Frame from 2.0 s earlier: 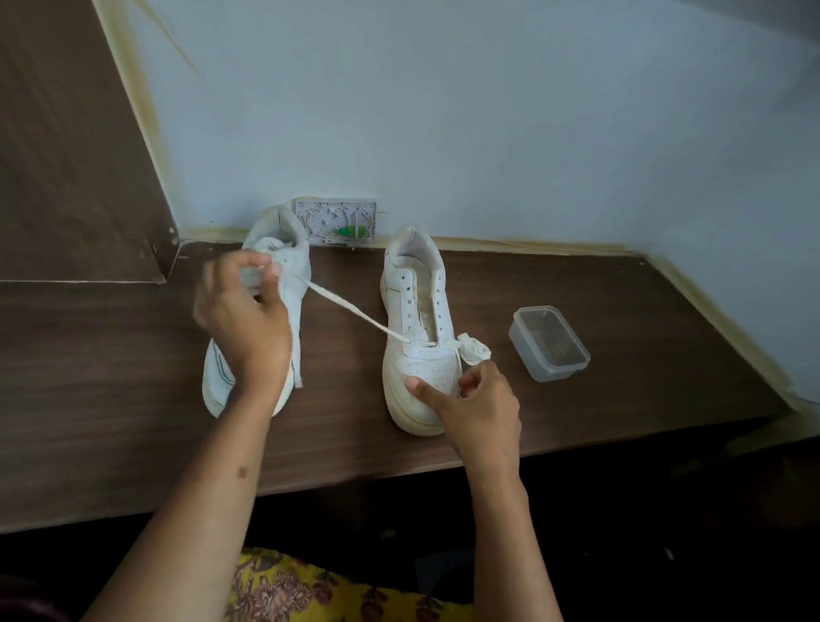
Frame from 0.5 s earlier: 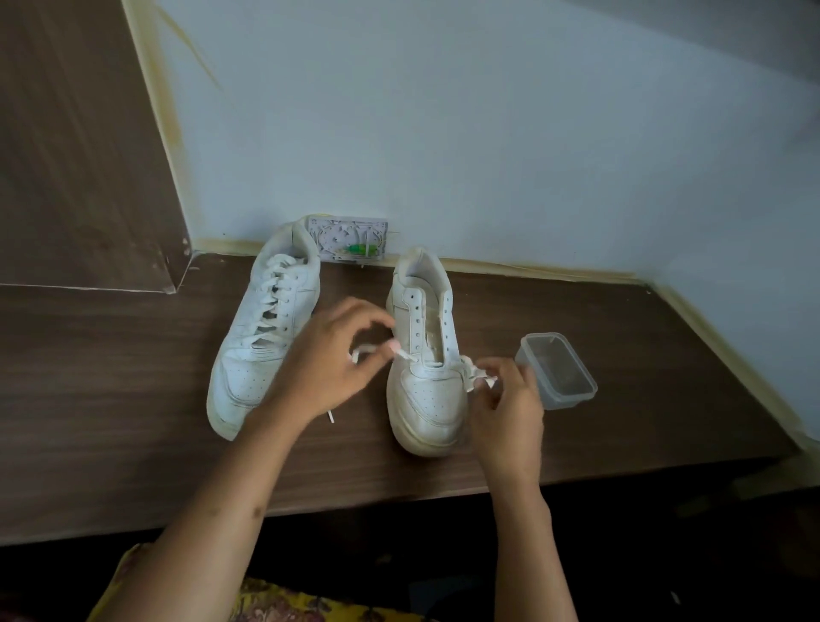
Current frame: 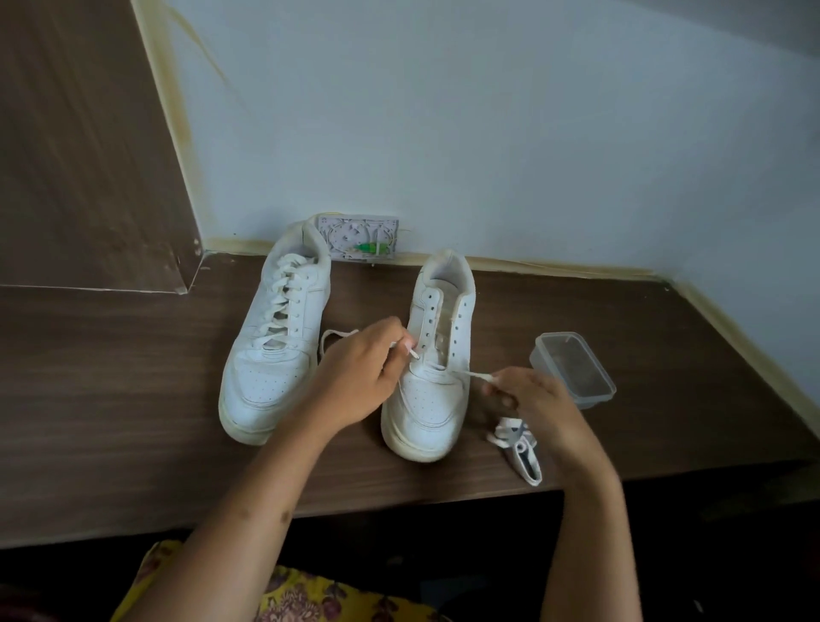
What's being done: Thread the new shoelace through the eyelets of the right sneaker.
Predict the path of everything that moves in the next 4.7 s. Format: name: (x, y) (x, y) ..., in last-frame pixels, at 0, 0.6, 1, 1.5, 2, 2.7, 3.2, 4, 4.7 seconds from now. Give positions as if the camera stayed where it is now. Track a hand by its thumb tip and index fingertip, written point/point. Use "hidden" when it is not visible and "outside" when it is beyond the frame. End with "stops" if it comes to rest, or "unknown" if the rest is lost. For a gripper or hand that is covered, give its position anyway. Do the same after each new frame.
white shoelace: (442, 368) (476, 368) (431, 367) (418, 361) (437, 384) (366, 124) hidden hidden (428, 375)
left hand: (408, 341)/(404, 348) (375, 306)/(375, 325) (374, 314)/(378, 334) (342, 324)/(371, 345) (366, 192)/(368, 240) unknown
right hand: (494, 378)/(485, 400) (624, 350)/(598, 364) (475, 379)/(485, 355) (466, 380)/(469, 402) (561, 254)/(540, 288) unknown

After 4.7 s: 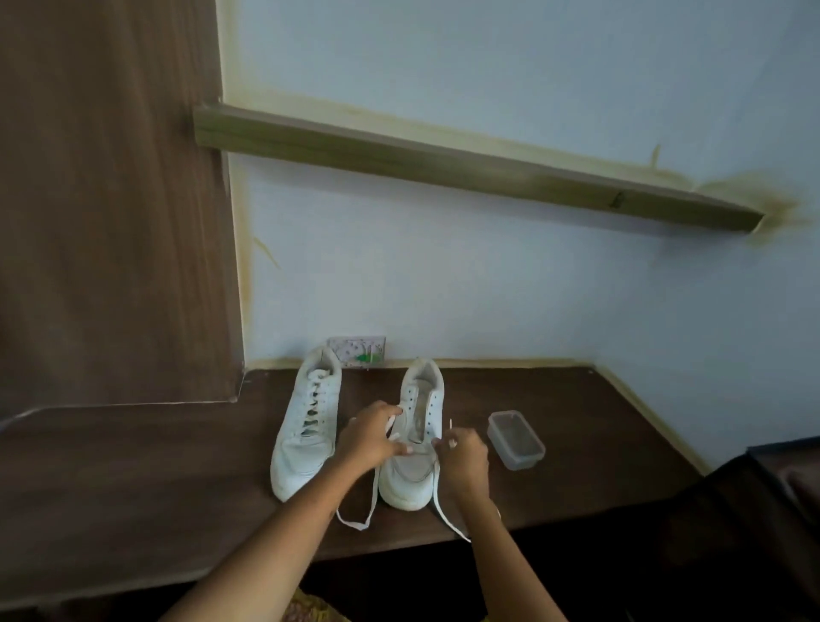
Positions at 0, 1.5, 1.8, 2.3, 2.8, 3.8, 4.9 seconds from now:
white shoelace: (413, 445) (543, 196) (558, 196) (551, 238) (388, 462) (467, 467) (403, 428)
left hand: (418, 451)/(402, 409) outside outside outside (381, 299)/(387, 299) (398, 428)/(404, 417) (347, 389)/(349, 384)
right hand: (435, 440)/(439, 450) outside outside outside (573, 296)/(565, 286) (414, 432)/(411, 425) (409, 455)/(431, 472)

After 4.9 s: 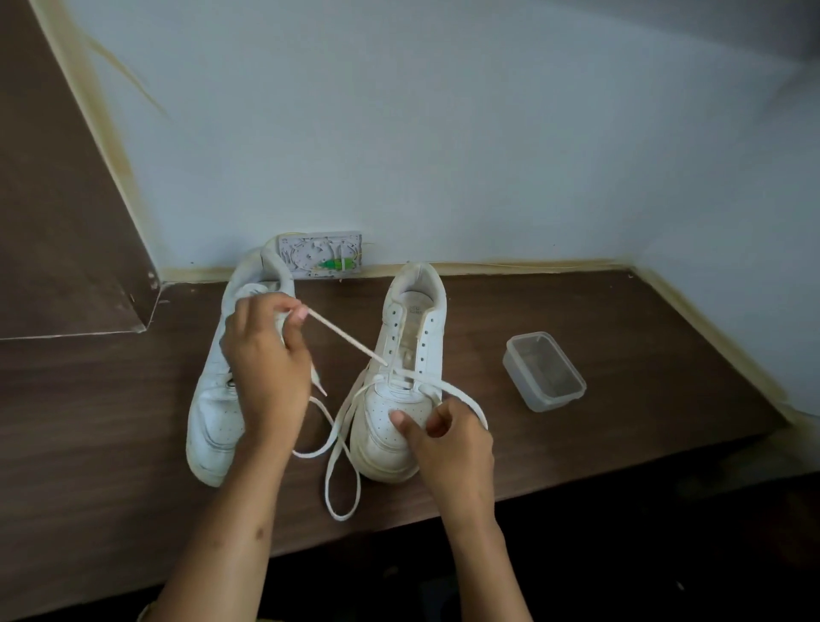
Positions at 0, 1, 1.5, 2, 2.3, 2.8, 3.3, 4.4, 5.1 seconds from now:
white shoelace: (384, 369) (356, 387) (360, 379) (371, 391) (364, 401) (311, 379) (314, 380) (407, 370) (412, 368)
left hand: (293, 314)/(296, 306) (335, 328)/(326, 315) (338, 337)/(339, 333) (346, 389)/(350, 380) (360, 386)/(362, 385) (412, 348)/(418, 330) (411, 368)/(414, 364) (364, 357)/(408, 322) (364, 352)/(407, 318)
right hand: (395, 409)/(428, 432) (408, 407)/(441, 429) (410, 407)/(442, 426) (413, 400)/(444, 429) (419, 397)/(446, 428) (418, 360)/(427, 369) (431, 361)/(423, 368) (574, 359)/(573, 354) (497, 352)/(515, 329)

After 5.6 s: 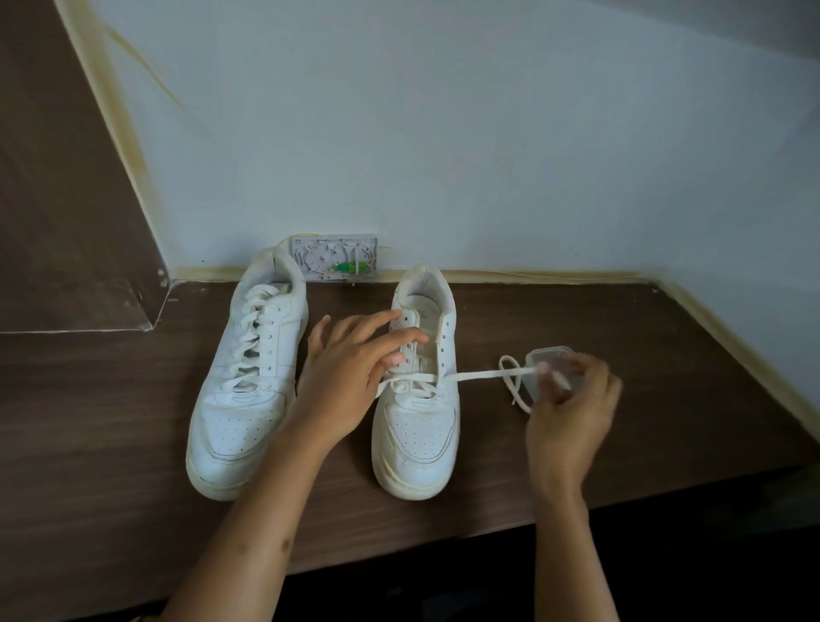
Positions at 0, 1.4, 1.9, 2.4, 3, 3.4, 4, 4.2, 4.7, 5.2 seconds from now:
white shoelace: (451, 378) (423, 385) (422, 389) (413, 389) (399, 387) (401, 383) (466, 395) (450, 377) (426, 367) (435, 387)
left hand: (388, 354)/(421, 328) (398, 380)/(384, 384) (409, 407)/(410, 418) (402, 388)/(384, 390) (401, 403)/(393, 403) (406, 356)/(424, 364) (463, 383)/(464, 353) (440, 362)/(440, 361) (284, 311)/(287, 305) (432, 353)/(445, 335)
right hand: (542, 364)/(559, 359) (472, 396)/(483, 404) (445, 392)/(444, 403) (417, 412)/(419, 421) (410, 399)/(411, 408) (393, 402)/(370, 386) (470, 377)/(457, 388) (460, 390)/(438, 380) (520, 406)/(512, 415) (445, 355)/(463, 339)

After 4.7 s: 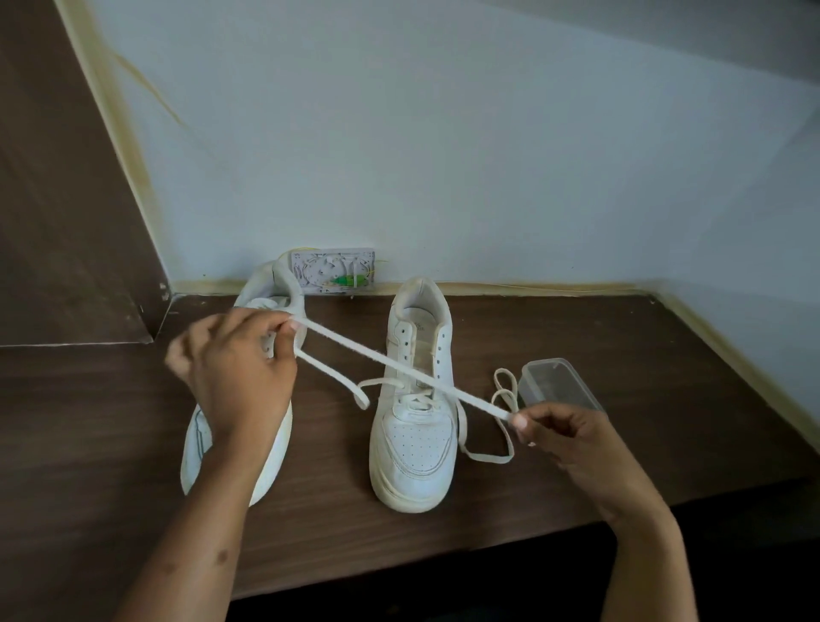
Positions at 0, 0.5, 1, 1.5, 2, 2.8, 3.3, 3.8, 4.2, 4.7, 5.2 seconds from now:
white shoelace: (420, 378) (429, 398) (408, 395) (433, 392) (442, 395) (422, 390) (433, 387) (452, 383) (448, 380) (469, 404) (478, 369)
left hand: (282, 324)/(285, 318) (426, 365)/(439, 347) (295, 292)/(297, 281) (427, 388)/(427, 385) (423, 391)/(434, 388) (357, 368)/(414, 321) (354, 367)/(411, 324) (364, 363)/(410, 324) (374, 357)/(413, 329) (400, 350)/(413, 341) (468, 394)/(467, 407)
right hand: (514, 417)/(507, 427) (439, 367)/(456, 351) (436, 375)/(440, 377) (439, 377)/(437, 381) (457, 376)/(446, 373) (442, 383)/(443, 380) (461, 376)/(467, 365) (516, 375)/(531, 358) (499, 371)/(497, 370) (450, 481)/(457, 473) (482, 366)/(505, 309)

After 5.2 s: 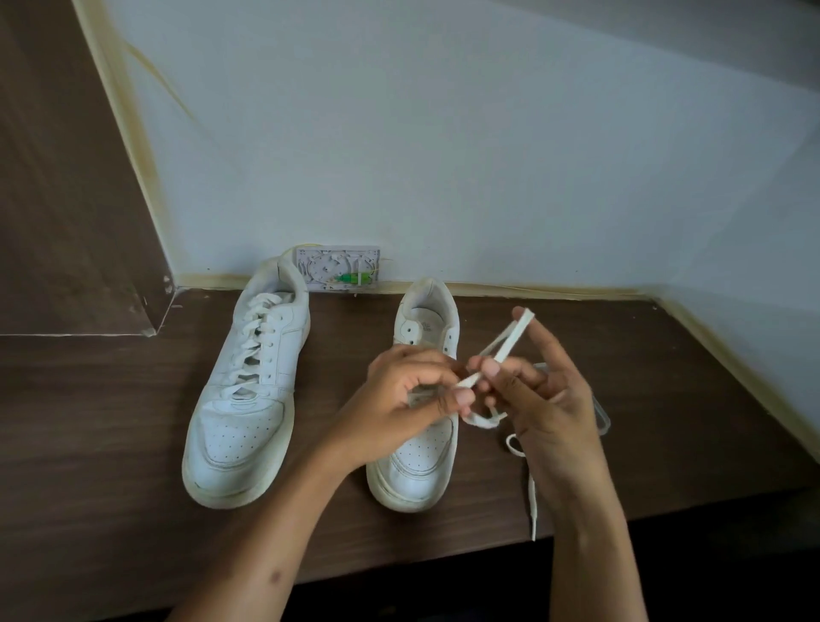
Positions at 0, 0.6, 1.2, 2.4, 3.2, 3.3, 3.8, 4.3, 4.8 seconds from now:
white shoelace: (484, 369) (444, 377) (453, 371) (514, 434) (423, 381) (421, 379) (431, 387) (434, 398) (441, 394)
left hand: (474, 394)/(472, 408) (430, 375)/(433, 368) (379, 349)/(393, 346) (389, 368)/(414, 348) (326, 317)/(331, 314) (285, 305)/(284, 297) (371, 328)/(361, 333) (363, 322)/(356, 327) (389, 355)/(380, 357)
right hand: (489, 366)/(512, 310) (437, 372)/(433, 345) (527, 369)/(528, 362) (421, 375)/(417, 362) (416, 424)/(446, 440) (416, 426)/(444, 437) (417, 424)/(444, 433) (365, 428)/(448, 412) (365, 439)/(442, 404)

